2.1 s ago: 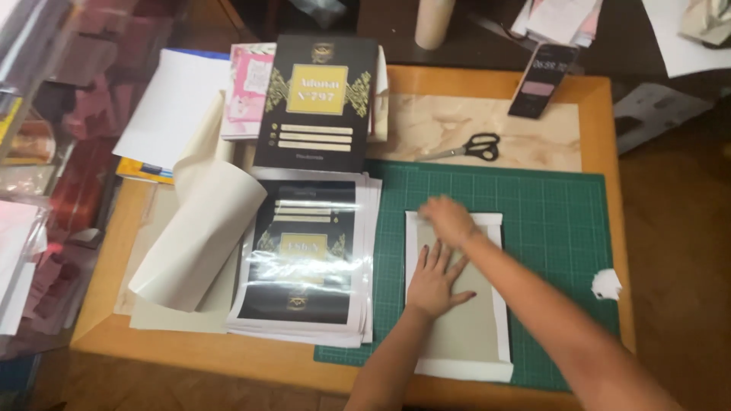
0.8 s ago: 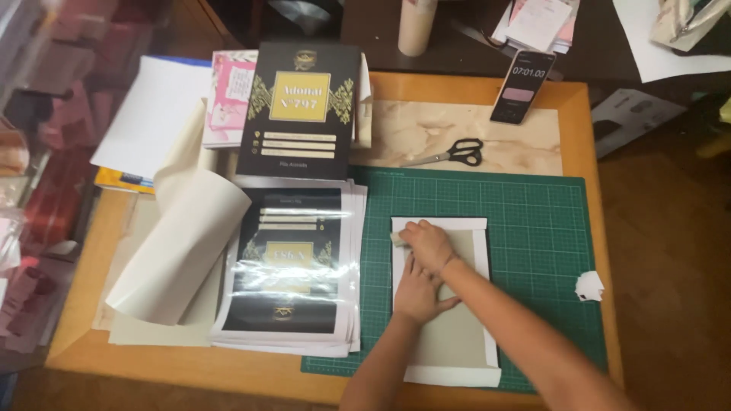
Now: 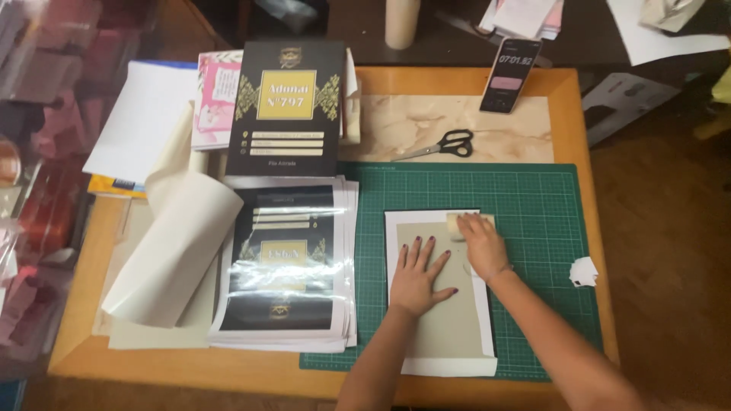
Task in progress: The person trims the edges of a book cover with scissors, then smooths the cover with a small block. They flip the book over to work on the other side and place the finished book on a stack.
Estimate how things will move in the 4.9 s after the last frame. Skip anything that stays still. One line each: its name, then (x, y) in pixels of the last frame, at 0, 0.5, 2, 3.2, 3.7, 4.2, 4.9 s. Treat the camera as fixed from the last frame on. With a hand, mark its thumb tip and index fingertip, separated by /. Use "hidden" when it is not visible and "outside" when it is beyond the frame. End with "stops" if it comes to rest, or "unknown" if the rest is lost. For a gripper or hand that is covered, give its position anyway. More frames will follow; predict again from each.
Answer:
small cream smoothing block: (461, 225) (440, 215) (489, 204) (511, 205) (507, 191) stops
left hand: (456, 291)/(449, 252) (457, 291)/(450, 253) (457, 290)/(451, 252) (457, 289)/(450, 249) (424, 268)/(428, 242) (420, 276)/(408, 240) (389, 262)/(370, 241)
right hand: (469, 235)/(457, 219) (437, 213)/(434, 216) (459, 208)/(459, 207) (499, 219)/(493, 219) (495, 247)/(488, 216) (482, 228)/(491, 212) (478, 253)/(488, 234)

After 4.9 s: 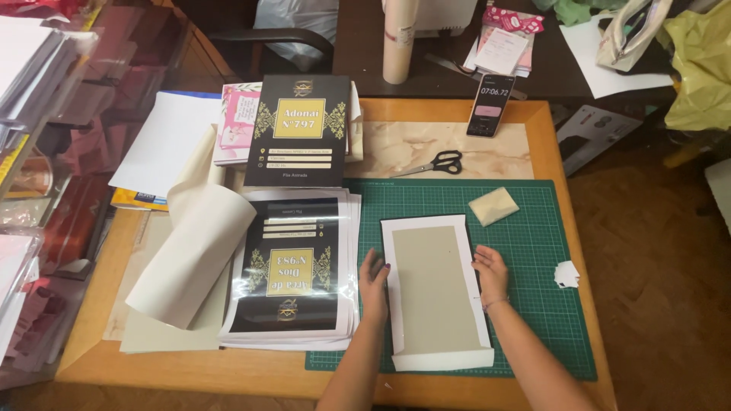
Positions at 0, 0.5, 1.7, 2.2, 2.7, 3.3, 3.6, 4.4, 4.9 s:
small cream smoothing block: (493, 205) (493, 205) (493, 205) (493, 205) (493, 205) (485, 204) (486, 204) (390, 211) (399, 213)
plain black cover board with grey inside: (435, 292) (440, 284) (442, 276) (448, 213) (452, 260) (435, 286) stops
left hand: (389, 267)/(371, 249) (406, 252)/(409, 260) (389, 249)/(400, 227) (393, 231)/(386, 232) (387, 238)/(395, 234) (436, 257)/(430, 214) (435, 257)/(435, 211) (450, 280)/(444, 250) (453, 283)/(445, 253)
right hand: (472, 263)/(480, 246) (444, 264)/(448, 243) (479, 242)/(470, 225) (472, 233)/(484, 242) (479, 230)/(470, 226) (486, 217)/(473, 195) (483, 215)/(482, 193) (391, 212)/(388, 205) (402, 216)/(401, 211)

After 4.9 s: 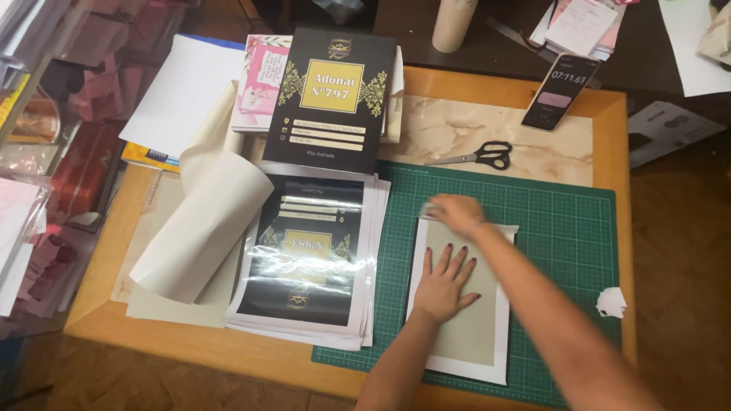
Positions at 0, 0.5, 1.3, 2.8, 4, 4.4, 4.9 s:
small cream smoothing block: (429, 210) (494, 218) (465, 241) (413, 215) (490, 225) (491, 240) (500, 222)
right hand: (431, 212)/(430, 205) (497, 221)/(494, 212) (465, 249)/(462, 243) (422, 219)/(413, 219) (498, 230)/(485, 224) (493, 237)/(480, 242) (505, 226)/(503, 226)

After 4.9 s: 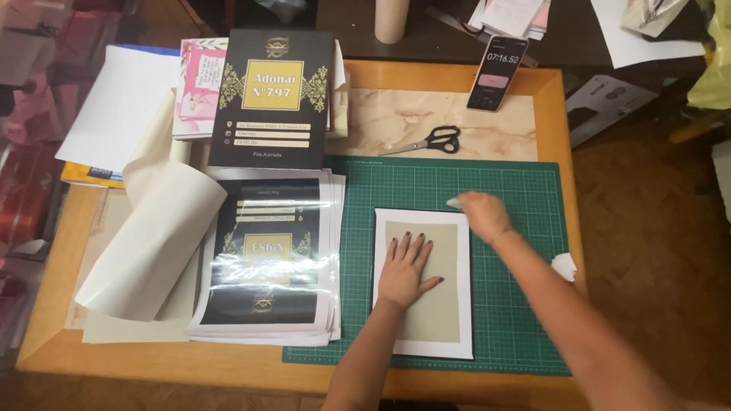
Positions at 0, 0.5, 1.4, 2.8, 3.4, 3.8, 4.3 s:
small cream smoothing block: (456, 202) (454, 202) (475, 201) hidden (494, 225) stops
plain black cover board with grey inside: (424, 282) (424, 282) (424, 282) (437, 238) (412, 224) (408, 231) (421, 203)
left hand: (442, 279)/(431, 243) (442, 278)/(432, 243) (430, 272)/(438, 249) (390, 242)/(378, 214) (368, 229)/(365, 222) (384, 218)/(392, 219) (407, 210)/(409, 184)
right hand: (463, 206)/(461, 206) (451, 203)/(458, 190) (470, 189)/(487, 184) (472, 200)/(481, 196) (479, 244)/(481, 210) (434, 255)/(444, 228) (447, 252)/(448, 233)

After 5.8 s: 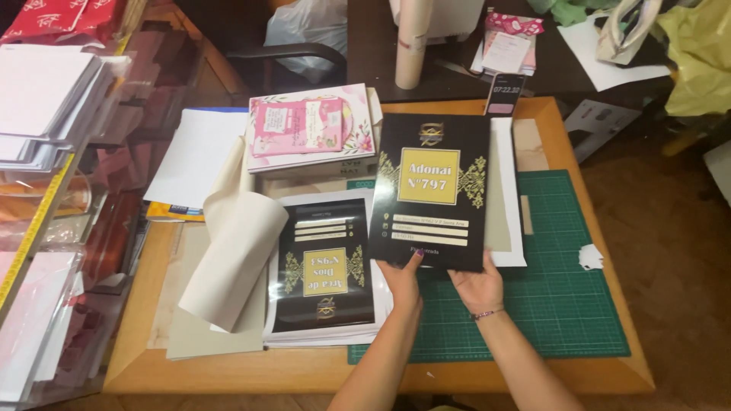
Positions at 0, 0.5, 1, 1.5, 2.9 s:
plain black cover board with grey inside: (503, 200) (527, 221) (485, 257) (466, 216) hidden
black and gold Adonai N°797 cover: (431, 191) (462, 212) (431, 211) (467, 222) (363, 173)
left hand: (427, 247)/(388, 237) (379, 245)/(392, 239) (409, 239)/(402, 240) (432, 239)/(419, 225) (380, 203)/(372, 201)
right hand: (483, 248)/(470, 240) (500, 265)/(500, 251) (509, 261)/(529, 233) (484, 223)/(487, 207) (420, 220)/(428, 205)

